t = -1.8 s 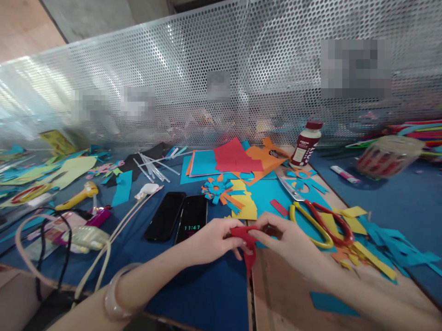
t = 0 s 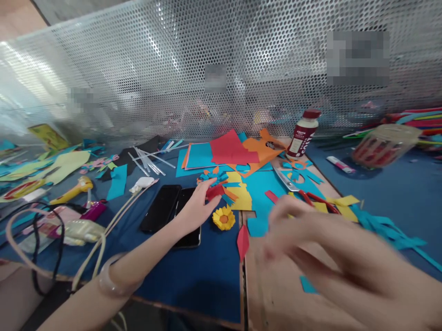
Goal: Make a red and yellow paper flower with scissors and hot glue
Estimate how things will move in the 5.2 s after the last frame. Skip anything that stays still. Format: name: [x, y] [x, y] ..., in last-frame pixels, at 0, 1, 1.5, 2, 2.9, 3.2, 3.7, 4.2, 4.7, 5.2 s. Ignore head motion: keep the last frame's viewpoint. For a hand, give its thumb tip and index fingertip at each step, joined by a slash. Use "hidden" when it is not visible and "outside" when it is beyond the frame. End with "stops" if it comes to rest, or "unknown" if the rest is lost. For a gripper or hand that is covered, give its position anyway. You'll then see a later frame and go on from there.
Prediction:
folded red paper piece: [215, 191] hidden hidden hidden [212, 204] stops
red paper petal: [243, 243] [239, 224] [238, 215] [239, 216] [238, 222] [236, 211] [238, 210] [239, 211] [239, 215] [240, 181]
left hand: [219, 196]/[218, 179] [239, 223]/[235, 219] [236, 214]/[236, 218] [236, 215]/[236, 217] [241, 220]/[249, 227] [237, 212]/[245, 218] [237, 212]/[246, 213] [239, 215]/[249, 215] [240, 216]/[247, 217] [211, 179]/[201, 163]

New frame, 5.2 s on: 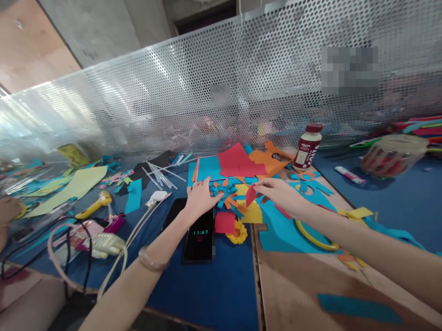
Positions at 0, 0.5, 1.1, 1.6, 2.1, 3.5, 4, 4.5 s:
folded red paper piece: [225, 222] [225, 222] [225, 222] [225, 222] [225, 222] [234, 201] stops
red paper petal: [251, 195] [238, 178] [231, 182] [230, 182] [249, 198] [260, 229] stops
blue and orange paper flower: [225, 193] [225, 191] [221, 185] [222, 183] [230, 208] stops
left hand: [222, 192]/[212, 177] [227, 196]/[216, 176] [224, 190]/[218, 171] [225, 190]/[220, 172] [221, 188]/[219, 176] [234, 199]/[233, 198] [235, 202]/[235, 197] [236, 203]/[235, 196]
right hand: [253, 187]/[254, 193] [241, 172]/[241, 175] [237, 173]/[235, 178] [237, 173]/[235, 178] [248, 187]/[250, 194] [235, 204]/[234, 202] stops

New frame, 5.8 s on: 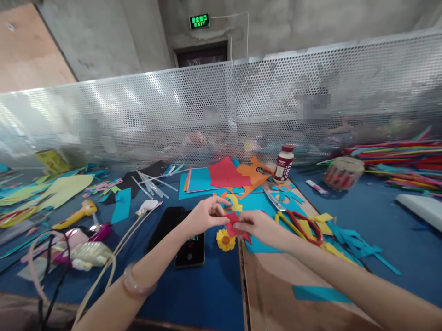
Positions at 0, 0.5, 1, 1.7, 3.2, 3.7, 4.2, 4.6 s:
folded red paper piece: [234, 224] [254, 247] [227, 212] [244, 228] [240, 201] [245, 212] [243, 212] [248, 215]
scissors with red and yellow handles: [286, 214] [286, 214] [284, 213] [251, 213] [270, 193] [270, 203] stops
left hand: [230, 221]/[230, 206] [265, 261]/[261, 276] [236, 215]/[236, 234] [250, 231]/[252, 249] [250, 203]/[254, 210] [256, 217]/[256, 237] [253, 218]/[252, 234] [253, 220]/[254, 225]
right hand: [235, 224]/[239, 232] [264, 255]/[257, 255] [293, 219]/[294, 218] [255, 221]/[256, 216] [267, 209]/[275, 188] [258, 215]/[262, 213] [256, 215]/[258, 218] [256, 217]/[262, 219]

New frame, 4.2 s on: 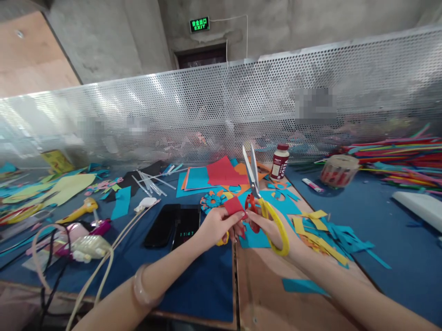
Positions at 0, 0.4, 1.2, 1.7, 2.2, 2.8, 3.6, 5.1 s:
folded red paper piece: [234, 207] [238, 210] [245, 216] [246, 215] [230, 166] [244, 156] [247, 165] [248, 167]
scissors with red and yellow handles: [258, 197] [259, 198] [255, 206] [263, 201] [260, 204] [262, 207] stops
left hand: [243, 212]/[243, 228] [243, 214]/[245, 220] [247, 224]/[235, 230] [242, 215]/[238, 218] [225, 170]/[217, 176] [238, 161]/[232, 168] [244, 170]/[237, 176] [246, 171]/[240, 178]
right hand: [247, 209]/[250, 213] [247, 211]/[253, 214] [247, 215]/[252, 205] [252, 211]/[257, 204] [251, 211]/[257, 211] [249, 216]/[252, 221] [248, 216]/[251, 221] [252, 218]/[258, 220]

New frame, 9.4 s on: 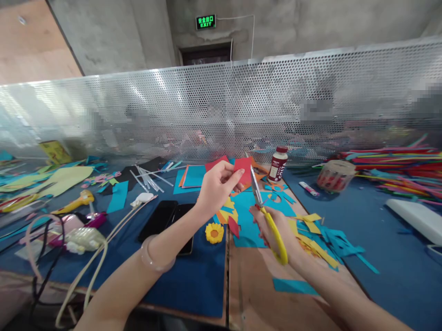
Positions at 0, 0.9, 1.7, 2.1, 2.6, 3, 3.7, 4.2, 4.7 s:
folded red paper piece: [244, 171] [235, 198] [244, 209] [244, 210] [246, 204] [250, 205] [253, 208] stops
scissors with red and yellow handles: [261, 206] [257, 223] [255, 228] stops
left hand: [244, 171]/[239, 176] [235, 194]/[236, 197] [241, 210]/[250, 209] [240, 208]/[242, 194] [245, 214]/[238, 193] [244, 212]/[239, 196] [246, 214]/[242, 199] [245, 213]/[245, 211] [245, 213]/[246, 212]
right hand: [253, 209]/[257, 221] [256, 214]/[263, 209] [250, 217]/[248, 218] [248, 215]/[253, 219] [249, 212]/[254, 215] [250, 212]/[256, 200] [249, 211]/[248, 211] stops

